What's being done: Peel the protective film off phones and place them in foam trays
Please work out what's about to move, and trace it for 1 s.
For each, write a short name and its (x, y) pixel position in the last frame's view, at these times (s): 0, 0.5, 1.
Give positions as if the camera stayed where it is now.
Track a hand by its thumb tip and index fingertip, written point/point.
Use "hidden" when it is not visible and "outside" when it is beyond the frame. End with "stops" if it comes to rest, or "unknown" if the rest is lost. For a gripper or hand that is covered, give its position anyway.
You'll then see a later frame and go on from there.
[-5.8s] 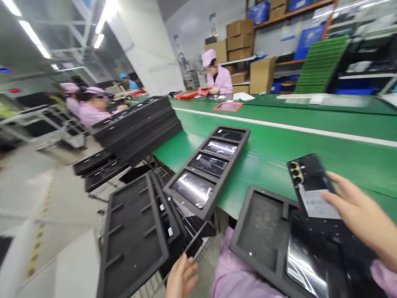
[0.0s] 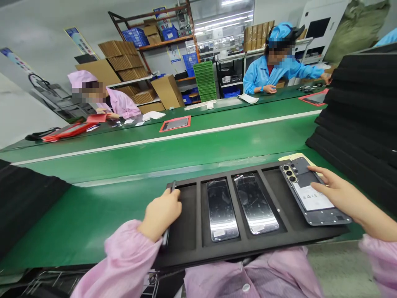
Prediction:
black smartphone: (169, 214) (184, 209) (184, 209)
black smartphone: (255, 202) (255, 202) (267, 187)
black smartphone: (312, 192) (291, 193) (291, 193)
left hand: (173, 203)/(180, 199) (210, 214)/(210, 195) (225, 209)/(226, 199)
right hand: (309, 181)/(302, 169) (248, 205)/(238, 192) (267, 196)/(259, 194)

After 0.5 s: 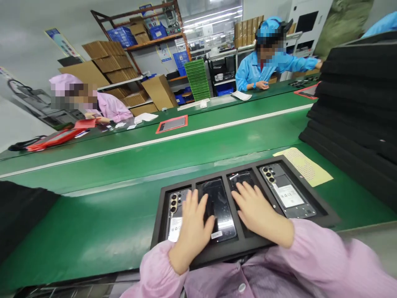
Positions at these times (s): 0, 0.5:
black smartphone: (245, 197) (261, 186)
left hand: (206, 216)/(206, 196) (222, 210)/(222, 200)
right hand: (244, 204)/(234, 191) (263, 194)/(255, 192)

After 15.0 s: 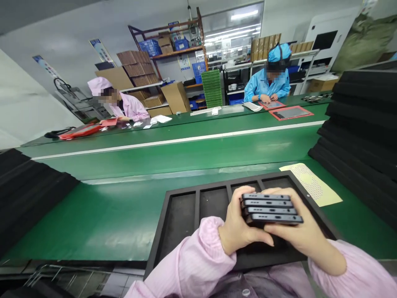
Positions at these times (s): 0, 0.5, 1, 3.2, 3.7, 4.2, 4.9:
black smartphone: (267, 197) (270, 234) (271, 236) hidden hidden hidden (265, 219)
black smartphone: (269, 203) (274, 245) (277, 256) hidden hidden hidden (271, 235)
black smartphone: (272, 210) (277, 255) (280, 267) hidden hidden hidden (273, 244)
black smartphone: (275, 219) (279, 264) (283, 277) hidden hidden hidden (275, 253)
left hand: (273, 256)/(251, 191) (265, 244)/(261, 224) (269, 256)/(263, 230) unknown
right hand: (263, 222)/(269, 201) (281, 278)/(274, 236) (282, 288)/(278, 241) (302, 179)/(303, 176) (300, 177)/(301, 177) (301, 178)/(301, 178) (303, 175)/(306, 180)

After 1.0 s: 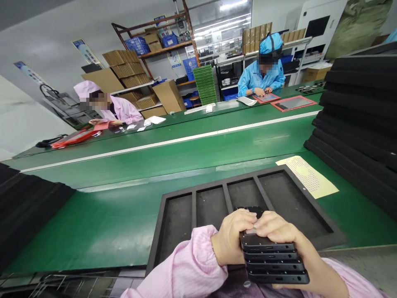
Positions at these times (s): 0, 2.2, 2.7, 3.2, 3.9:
black smartphone: (265, 236) hidden hidden hidden (260, 218)
black smartphone: (272, 257) hidden hidden hidden (265, 234)
black smartphone: (275, 268) hidden hidden hidden (268, 244)
black smartphone: (278, 279) hidden hidden hidden (270, 254)
right hand: (276, 291)/(271, 243) (298, 172)/(300, 169) (296, 171)/(297, 170) (297, 171)/(297, 171) (299, 169)/(302, 173)

